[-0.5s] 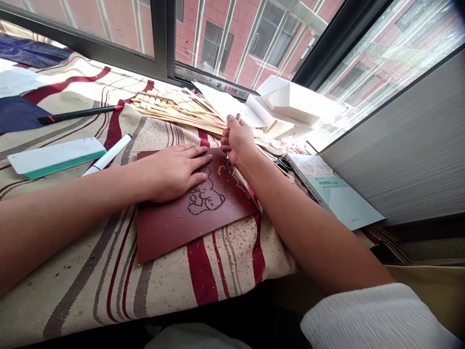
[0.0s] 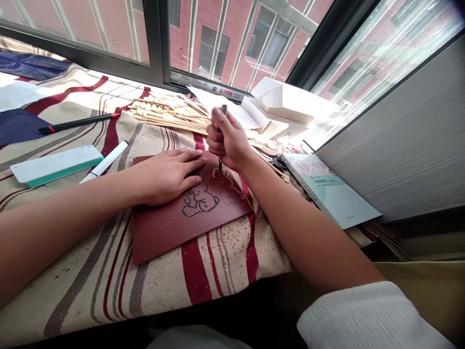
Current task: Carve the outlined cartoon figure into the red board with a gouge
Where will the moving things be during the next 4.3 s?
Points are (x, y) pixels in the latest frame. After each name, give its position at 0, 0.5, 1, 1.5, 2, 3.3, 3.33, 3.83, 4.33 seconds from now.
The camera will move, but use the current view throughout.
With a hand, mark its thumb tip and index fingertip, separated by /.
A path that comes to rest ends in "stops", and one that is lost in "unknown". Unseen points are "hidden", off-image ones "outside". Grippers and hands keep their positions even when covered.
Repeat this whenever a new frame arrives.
slim metal carving gouge: (222, 139) (225, 138) (222, 140) (222, 146) (223, 141) (231, 133) (232, 133) (228, 136) (213, 141)
left hand: (202, 176)/(204, 159) (201, 178)/(204, 163) (203, 179)/(206, 163) (202, 177)/(206, 161) (202, 176)/(206, 160) (204, 179)/(208, 167) (206, 179)/(211, 167) (195, 176)/(206, 179) (195, 174)/(208, 171)
right hand: (207, 97)/(221, 123) (214, 85)/(224, 123) (209, 102)/(218, 122) (212, 109)/(218, 127) (216, 97)/(226, 129) (223, 94)/(233, 116) (224, 94)/(234, 115) (217, 92)/(228, 121) (190, 102)/(205, 128)

